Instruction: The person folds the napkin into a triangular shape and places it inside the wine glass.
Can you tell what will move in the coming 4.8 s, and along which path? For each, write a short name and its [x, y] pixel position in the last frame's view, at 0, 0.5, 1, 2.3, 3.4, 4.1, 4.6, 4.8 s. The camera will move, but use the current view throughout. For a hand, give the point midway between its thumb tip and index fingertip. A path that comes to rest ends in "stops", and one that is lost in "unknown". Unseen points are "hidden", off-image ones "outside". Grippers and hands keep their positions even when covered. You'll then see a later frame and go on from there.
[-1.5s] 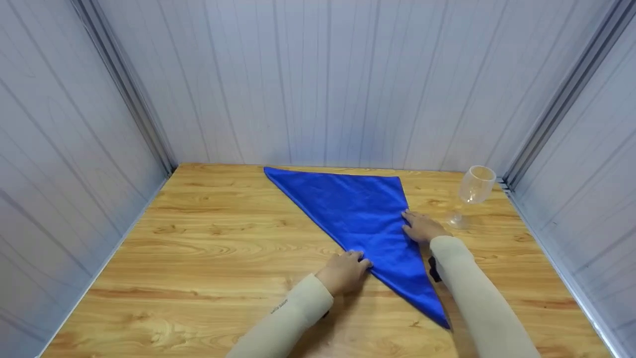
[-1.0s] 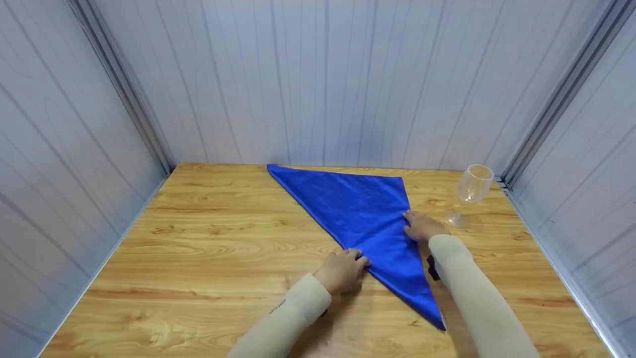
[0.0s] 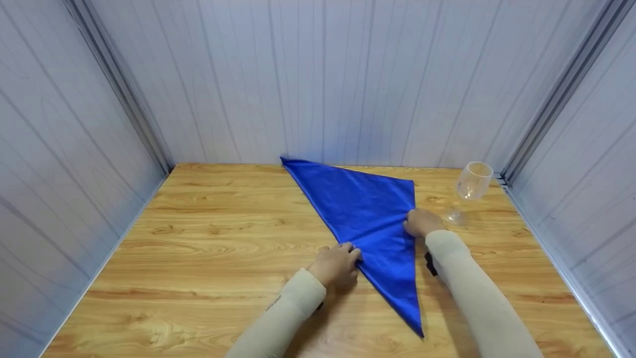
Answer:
blue satin napkin: [371, 216] [370, 217] [366, 219] [352, 224] [351, 224] [353, 223] [357, 224] [359, 225]
left hand: [353, 263] [349, 262] [344, 256] [328, 243] stops
right hand: [406, 224] [405, 222] [403, 224] [393, 236] [401, 216] [403, 217] [410, 220] [414, 222]

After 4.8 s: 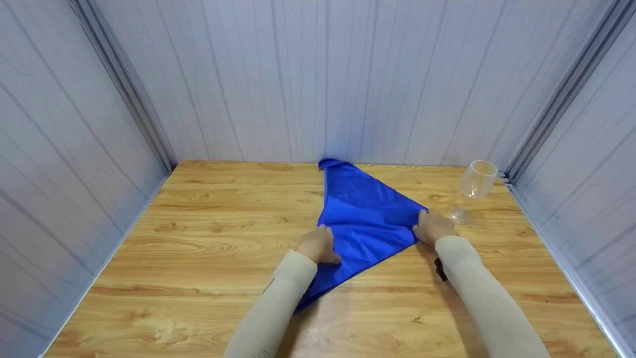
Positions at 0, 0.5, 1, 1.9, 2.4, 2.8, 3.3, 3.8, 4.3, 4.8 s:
left hand: [330, 244] [330, 239] [327, 230] stops
right hand: [417, 220] [417, 220] [417, 230] [412, 236] [408, 239] [405, 245] [403, 248] [405, 230] [394, 214] [398, 219]

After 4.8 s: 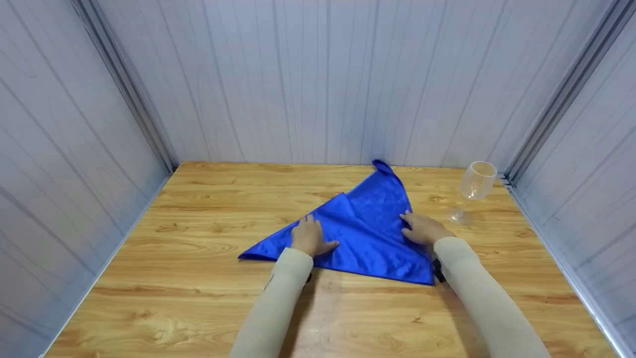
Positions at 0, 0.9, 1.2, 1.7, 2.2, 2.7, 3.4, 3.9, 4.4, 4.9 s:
left hand: [324, 232] [320, 230] [317, 229] [313, 226] [312, 227] [315, 234] [314, 257] [309, 247] [305, 239] [303, 236]
right hand: [398, 220] [410, 233] [409, 232] [407, 234] [407, 233] [410, 232] [411, 230] [408, 232] stops

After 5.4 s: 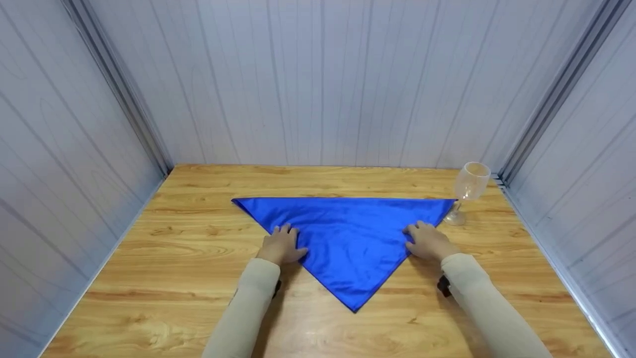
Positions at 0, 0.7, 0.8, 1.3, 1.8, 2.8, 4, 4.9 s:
left hand: [300, 237] [299, 238] [300, 240] [318, 262] [335, 281] [339, 295] [339, 287] [344, 297]
right hand: [402, 236] [402, 236] [401, 238] [383, 251] [366, 270] [357, 299] [354, 287] [355, 290]

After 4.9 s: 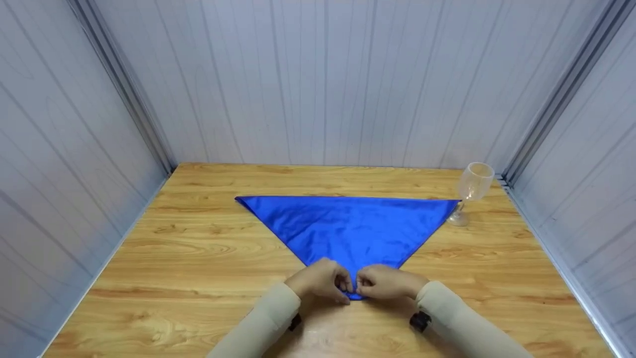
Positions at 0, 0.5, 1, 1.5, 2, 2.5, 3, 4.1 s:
left hand: [347, 296] [345, 290] [344, 286] [341, 285] [340, 282] [340, 281] [343, 285] [340, 276]

